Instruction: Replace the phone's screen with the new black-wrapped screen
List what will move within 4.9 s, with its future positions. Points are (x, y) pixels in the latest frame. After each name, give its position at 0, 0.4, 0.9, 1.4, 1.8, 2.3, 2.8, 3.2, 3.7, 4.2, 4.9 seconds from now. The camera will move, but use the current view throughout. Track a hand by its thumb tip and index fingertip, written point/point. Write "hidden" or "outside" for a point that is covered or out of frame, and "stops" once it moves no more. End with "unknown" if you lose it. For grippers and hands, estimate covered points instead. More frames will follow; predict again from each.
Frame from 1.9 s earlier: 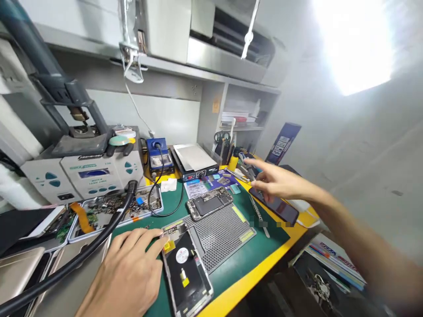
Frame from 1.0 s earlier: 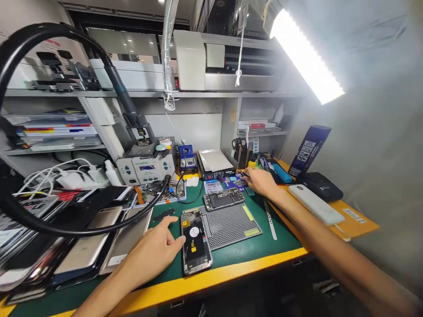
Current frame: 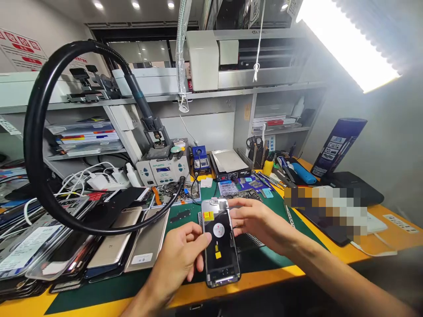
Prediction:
black replacement phone screen: (219, 242) (226, 261) (226, 278) (223, 282) (225, 290) (228, 301) (225, 302) (224, 306) (225, 301) (226, 308) (228, 316)
clear protective film with round sticker and yellow tabs: (219, 240) (226, 262) (226, 280) (223, 284) (225, 291) (228, 302) (225, 302) (224, 307) (224, 301) (226, 308) (227, 316)
left hand: (214, 231)/(207, 245) (217, 231)/(216, 229) (224, 233)/(218, 246) (220, 234)/(219, 251) (222, 242)/(219, 257) (220, 246)/(213, 264) (222, 250)/(208, 265) (222, 252)/(212, 265) (215, 258)/(215, 268) (216, 263)/(215, 274) (216, 258)/(209, 281)
right hand: (228, 213)/(223, 206) (220, 237)/(218, 207) (218, 252)/(212, 217) (216, 260)/(208, 217) (216, 264)/(211, 220) (219, 273)/(212, 228) (214, 272)/(209, 237) (211, 274)/(208, 238) (218, 272)/(209, 255) (218, 282)/(206, 259) (218, 296)/(226, 284)

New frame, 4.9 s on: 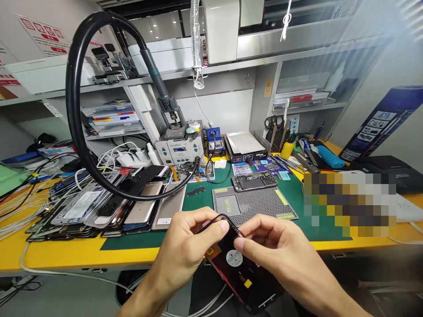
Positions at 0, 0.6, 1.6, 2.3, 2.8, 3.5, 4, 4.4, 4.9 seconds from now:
black replacement phone screen: (239, 267) (241, 272) (241, 273) (242, 257) (235, 237) (221, 200) (227, 174) (231, 184) (231, 187)
clear protective film with round sticker and yellow tabs: (239, 267) (240, 272) (241, 272) (242, 257) (235, 235) (221, 199) (227, 174) (231, 184) (231, 186)
left hand: (230, 221)/(223, 239) (230, 222)/(215, 244) (228, 224)/(219, 237) (233, 228)/(233, 229) (213, 235)/(231, 231) (206, 196)/(231, 197) (218, 175)/(233, 164) (221, 187)/(238, 173) (224, 189)/(243, 172)
right hand: (231, 250)/(238, 244) (232, 243)/(239, 245) (233, 245)/(240, 244) (243, 231)/(247, 232) (239, 211)/(248, 217) (227, 180)/(232, 187) (242, 154)/(244, 155) (239, 170)/(232, 165) (239, 173)/(230, 165)

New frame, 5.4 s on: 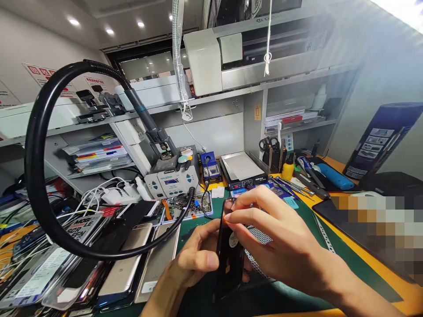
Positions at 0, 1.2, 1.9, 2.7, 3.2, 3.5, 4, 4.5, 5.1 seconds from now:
black replacement phone screen: (229, 252) (227, 247) (224, 248) (225, 243) (221, 238) (221, 236) (217, 233) (212, 226) (211, 225)
clear protective film with round sticker and yellow tabs: (230, 250) (228, 246) (226, 248) (227, 242) (222, 237) (222, 235) (222, 239) (222, 241) (226, 247)
left hand: (219, 260)/(242, 228) (215, 253)/(238, 223) (214, 257)/(235, 226) (215, 254)/(234, 219) (214, 248)/(228, 209) (211, 248)/(225, 212) (208, 246)/(223, 209) (205, 238)/(220, 208) (204, 235)/(218, 210)
right hand: (239, 223)/(229, 225) (242, 228)/(230, 227) (250, 248)/(231, 243) (248, 254)/(230, 248) (245, 259)/(225, 248) (247, 264)/(228, 254) (253, 275)/(231, 266) (261, 283)/(237, 272) (275, 292)/(243, 279)

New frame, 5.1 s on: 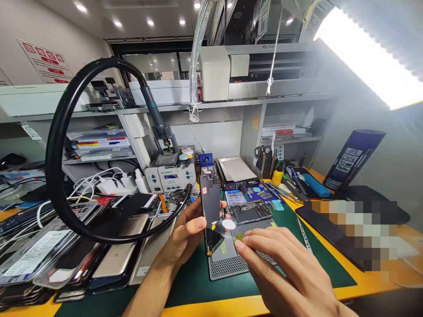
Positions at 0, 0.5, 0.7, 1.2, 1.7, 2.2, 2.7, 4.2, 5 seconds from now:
black replacement phone screen: (212, 212) (210, 212) (209, 211) (208, 209) (200, 203) (197, 208) (199, 209) (201, 211) (202, 214)
clear protective film with round sticker and yellow tabs: (225, 228) (227, 231) (229, 233) (234, 239) (256, 232) (261, 248) (264, 252) (268, 256) (259, 255)
left hand: (207, 219)/(218, 201) (203, 215)/(215, 196) (204, 215)/(216, 197) (202, 214)/(214, 197) (193, 205)/(205, 190) (188, 209)/(203, 192) (189, 209)/(204, 191) (191, 215)/(206, 193) (190, 217)/(210, 201)
right hand: (262, 261)/(239, 250) (263, 264)/(242, 257) (266, 270)/(246, 262) (274, 281)/(252, 271) (290, 246)/(287, 239) (289, 245)/(279, 238) (291, 248)/(281, 241) (296, 250)/(289, 248) (288, 259)/(282, 246)

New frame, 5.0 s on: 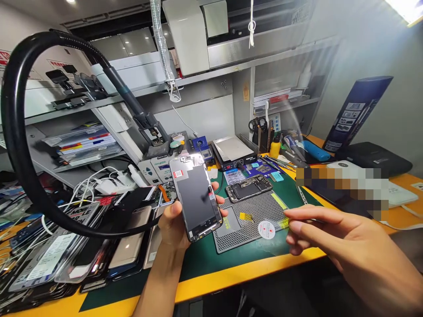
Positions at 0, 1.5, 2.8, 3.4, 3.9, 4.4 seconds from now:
black replacement phone screen: (196, 196) (195, 196) hidden hidden hidden (209, 213)
clear protective film with round sticker and yellow tabs: (260, 225) (256, 226) outside outside outside outside
right hand: (289, 225)/(282, 213) (283, 218)/(275, 215) outside outside unknown

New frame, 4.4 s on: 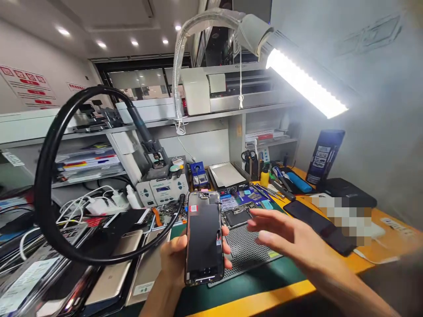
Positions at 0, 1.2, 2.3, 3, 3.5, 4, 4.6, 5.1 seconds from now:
black replacement phone screen: (204, 238) (208, 227) (223, 234) (219, 231) (218, 282) (226, 300) (225, 290) (231, 290)
left hand: (187, 238)/(221, 227) (208, 232)/(216, 215) (202, 233)/(206, 226) (231, 253)/(215, 227) (198, 280)/(230, 268) (204, 303)/(237, 285) (206, 288)/(234, 272) (212, 281)/(242, 272)

